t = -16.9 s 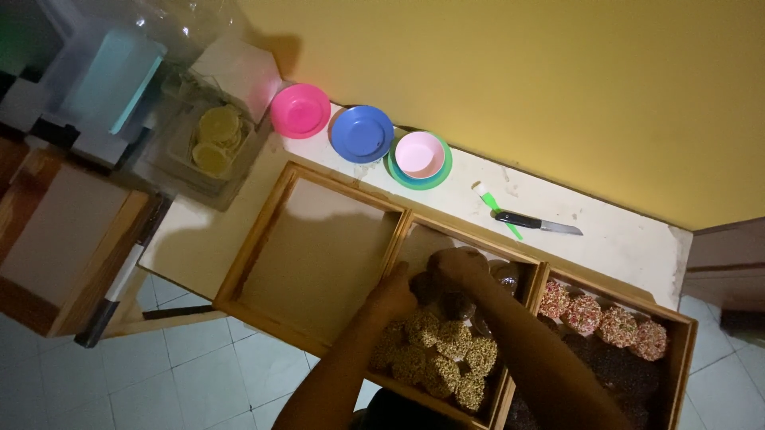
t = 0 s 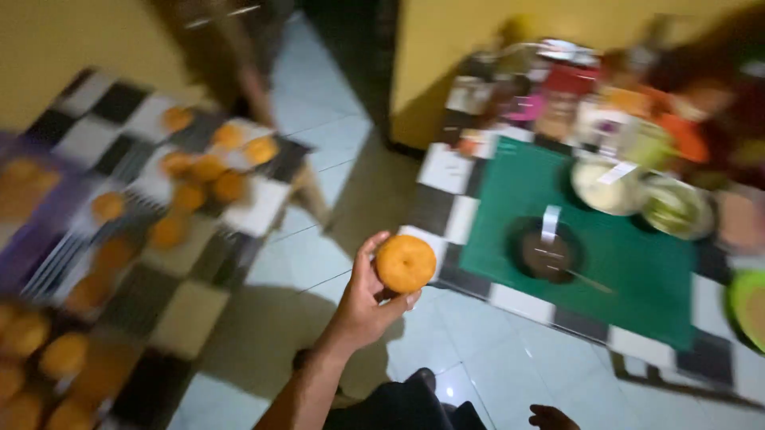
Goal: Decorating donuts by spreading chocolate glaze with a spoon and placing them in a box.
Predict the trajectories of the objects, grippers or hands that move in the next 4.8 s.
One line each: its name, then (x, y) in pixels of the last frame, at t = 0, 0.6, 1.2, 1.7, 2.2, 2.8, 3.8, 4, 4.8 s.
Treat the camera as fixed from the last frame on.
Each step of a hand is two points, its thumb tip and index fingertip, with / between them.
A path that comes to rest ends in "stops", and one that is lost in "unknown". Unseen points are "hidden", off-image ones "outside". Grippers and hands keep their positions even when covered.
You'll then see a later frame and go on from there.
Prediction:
golden fried donut: (405, 263) (587, 249) (565, 248) (550, 261) (540, 237) (548, 242) (539, 248) (546, 249) (551, 249)
chocolate-coated metal spoon: (583, 279) (583, 279) (583, 279) (580, 277) (568, 269) (575, 273) (582, 281) (591, 282) (578, 288)
left hand: (413, 294)/(386, 233) (589, 278)/(578, 224) (570, 274)/(554, 229) (559, 284)/(536, 243) (557, 258)/(528, 222) (564, 265)/(536, 228) (552, 271)/(525, 233) (559, 272)/(532, 234) (564, 269)/(537, 230)

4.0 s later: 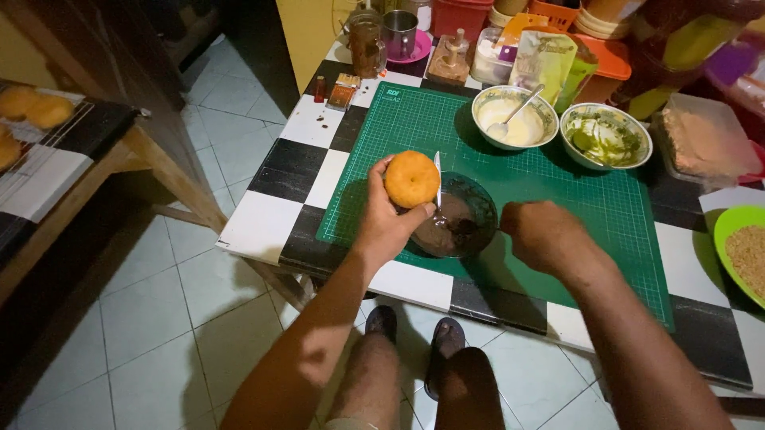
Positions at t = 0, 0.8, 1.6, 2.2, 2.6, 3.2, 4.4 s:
golden fried donut: (411, 178) (418, 177) (408, 181) (434, 197) (428, 197) stops
chocolate-coated metal spoon: (491, 227) (477, 241) (500, 206) (474, 179) (472, 179) (470, 197) (467, 189)
left hand: (433, 211)/(390, 160) (439, 205)/(397, 155) (423, 211)/(384, 158) (450, 228)/(415, 170) (446, 225)/(414, 170) (440, 222)/(405, 168) (444, 225)/(406, 172)
right hand: (516, 231)/(510, 233) (492, 235)/(487, 238) (528, 206)/(522, 218) (501, 184)/(501, 193) (501, 187)/(497, 192) (497, 211)/(493, 204) (493, 208)/(488, 204)

